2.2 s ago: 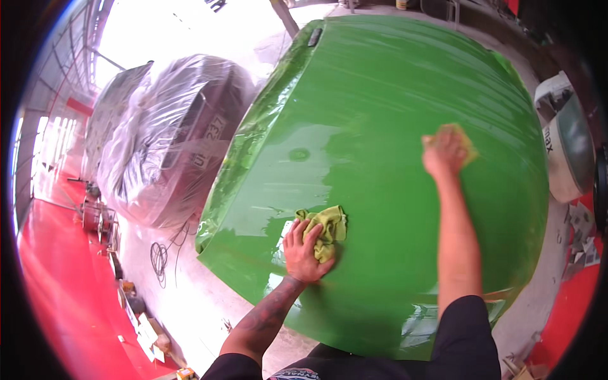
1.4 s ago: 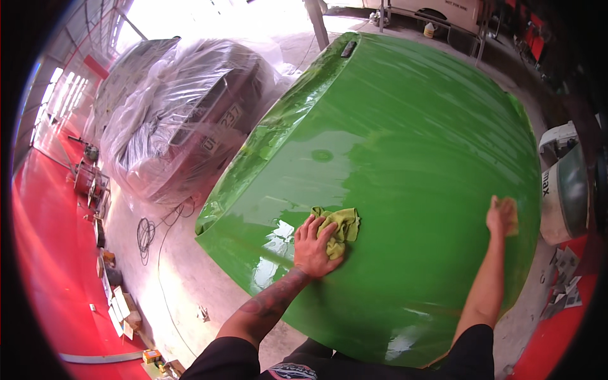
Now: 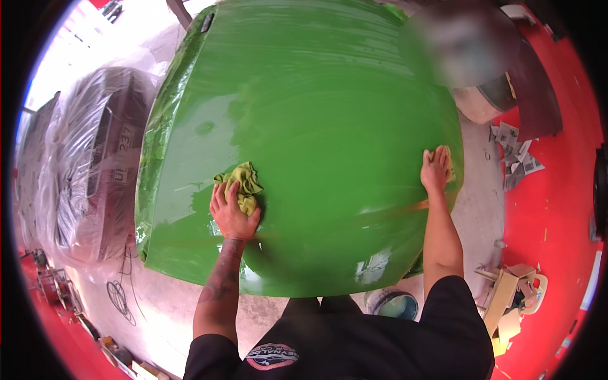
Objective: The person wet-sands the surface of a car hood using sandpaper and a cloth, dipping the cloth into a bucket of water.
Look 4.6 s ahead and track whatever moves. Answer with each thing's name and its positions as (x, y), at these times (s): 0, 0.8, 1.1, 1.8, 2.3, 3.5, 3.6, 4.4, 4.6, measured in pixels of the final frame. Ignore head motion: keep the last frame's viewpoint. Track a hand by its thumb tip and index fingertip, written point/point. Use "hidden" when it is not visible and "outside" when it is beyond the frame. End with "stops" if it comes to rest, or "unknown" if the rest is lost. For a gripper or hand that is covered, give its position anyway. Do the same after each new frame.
yellow-backed sandpaper sheet: (444, 164) (416, 187) (304, 226) (445, 183) (309, 183) (442, 147) (436, 138) (453, 125) (422, 102)
right hand: (423, 149)/(440, 145) (387, 184)/(409, 169) (284, 249)/(284, 224) (423, 178)/(441, 169) (288, 195)/(301, 169) (420, 131)/(434, 125) (418, 118)/(435, 119) (438, 109)/(448, 106) (402, 88)/(418, 86)

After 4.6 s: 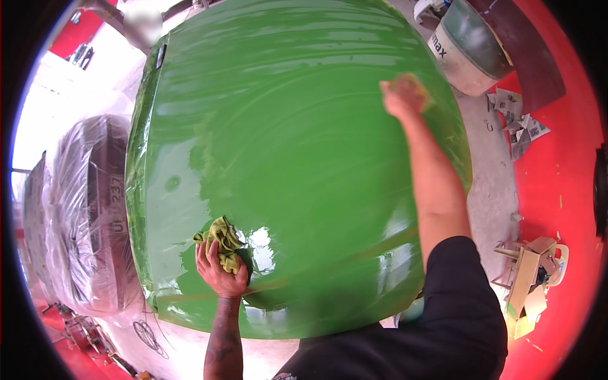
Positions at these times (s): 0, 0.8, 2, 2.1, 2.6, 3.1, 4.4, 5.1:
yellow-backed sandpaper sheet: (411, 93) (453, 120) (464, 164) (458, 164) (468, 182) (294, 238) (275, 228) (261, 202)
right hand: (385, 82)/(404, 75) (437, 104)/(449, 103) (445, 149)/(458, 141) (440, 154)/(455, 145) (453, 170)/(468, 164) (278, 271)/(272, 240) (259, 257)/(256, 227) (245, 225)/(243, 196)

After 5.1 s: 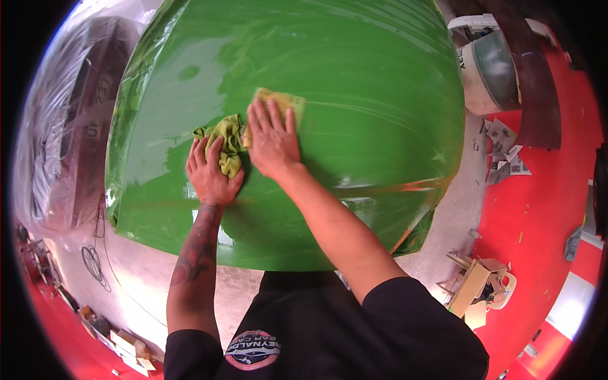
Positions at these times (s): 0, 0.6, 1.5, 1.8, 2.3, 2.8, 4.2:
yellow-backed sandpaper sheet: (276, 115) (384, 88) (307, 52) (382, 62) (286, 42) (452, 108) (327, 164)
right hand: (252, 133)/(261, 104) (351, 80)/(375, 70) (271, 59)/(288, 37) (356, 62)/(369, 48) (257, 55)/(271, 32) (439, 89)/(451, 90) (304, 183)/(313, 155)

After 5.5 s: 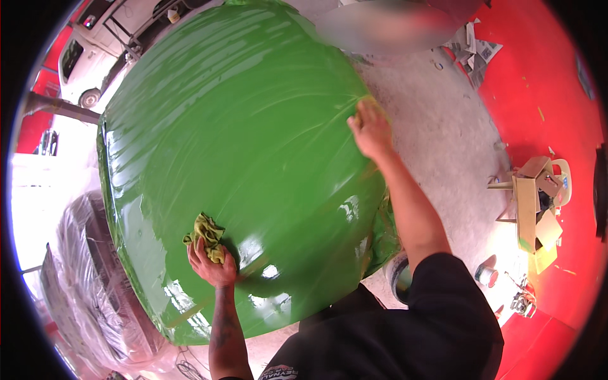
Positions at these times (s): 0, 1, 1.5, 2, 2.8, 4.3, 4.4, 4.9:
yellow-green cloth: (208, 237) (208, 239) (209, 239) (210, 237) (214, 238) (298, 291) (316, 293) (430, 291)
yellow-backed sandpaper sheet: (372, 116) (231, 126) (354, 83) (365, 99) (272, 237) (452, 331) (452, 335) (422, 307)
left hand: (220, 249)/(199, 239) (223, 251)/(199, 242) (223, 251)/(199, 241) (224, 249)/(199, 239) (221, 254)/(202, 243) (303, 292)/(288, 282) (324, 296)/(310, 285) (422, 294)/(431, 286)
right hand: (350, 117)/(361, 102) (214, 146)/(217, 122) (334, 84)/(344, 69) (342, 101)/(357, 85) (254, 256)/(256, 231) (464, 331)/(457, 320) (462, 336)/(457, 325) (421, 309)/(425, 302)

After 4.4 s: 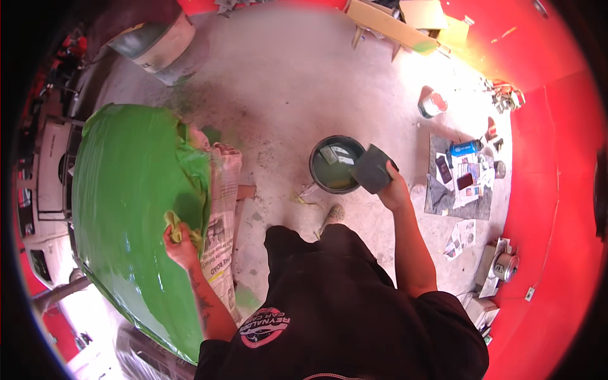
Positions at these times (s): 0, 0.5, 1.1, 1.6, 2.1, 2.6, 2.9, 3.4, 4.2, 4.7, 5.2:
yellow-green cloth: (179, 230) (338, 160) (332, 176) (330, 145) (114, 245) (143, 293) (129, 297) (161, 326) (160, 327) (160, 327) (165, 326)
yellow-backed sandpaper sheet: (374, 169) (361, 179) (344, 184) (370, 172) (377, 162) (141, 211) (166, 304) (162, 305) (106, 229) (119, 196) (131, 209)
left hand: (183, 228)/(172, 228) (330, 169)/(333, 155) (328, 177)/(329, 171) (332, 147)/(329, 140) (114, 249)/(104, 239) (151, 284)/(141, 287) (133, 295)/(127, 298) (170, 320)/(158, 328) stops
right hand: (385, 160)/(368, 156) (358, 181)/(360, 174) (337, 180)/(338, 179) (377, 163)/(373, 167) (385, 152)/(381, 154) (147, 224)/(138, 210) (178, 318)/(168, 311) (172, 314)/(161, 308) (110, 245)/(102, 232) (121, 212)/(115, 192) (132, 225)/(125, 205)

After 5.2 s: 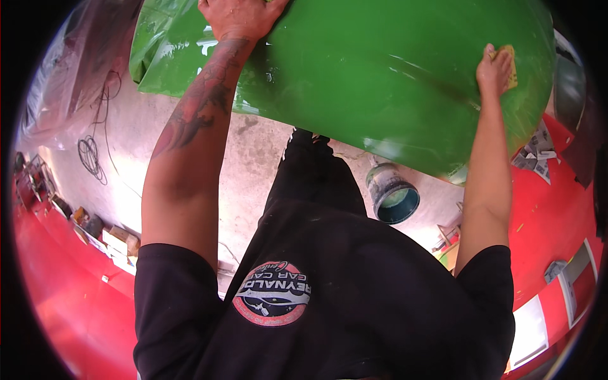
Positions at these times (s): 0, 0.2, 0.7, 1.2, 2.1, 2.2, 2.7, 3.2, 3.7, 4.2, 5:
yellow-green cloth: outside outside outside outside outside outside outside (471, 39) (474, 42) (517, 86) (527, 67)
yellow-backed sandpaper sheet: (505, 67) (507, 75) (509, 93) (481, 73) (464, 59) (384, 20) (507, 94) (505, 70) (537, 112) (537, 97) (538, 68)
left hand: outside outside outside outside outside outside outside (465, 59)/(470, 31) (468, 57)/(478, 32) (512, 97)/(519, 81) (527, 70)/(528, 61)
right hand: (488, 43)/(508, 49) outside (496, 68)/(511, 78) (450, 62)/(476, 56) (432, 40)/(462, 42) (335, 27)/(367, 4) (494, 80)/(508, 79) (489, 68)/(504, 58) (534, 103)/(538, 100) (530, 102)/(536, 89) (530, 84)/(535, 64)

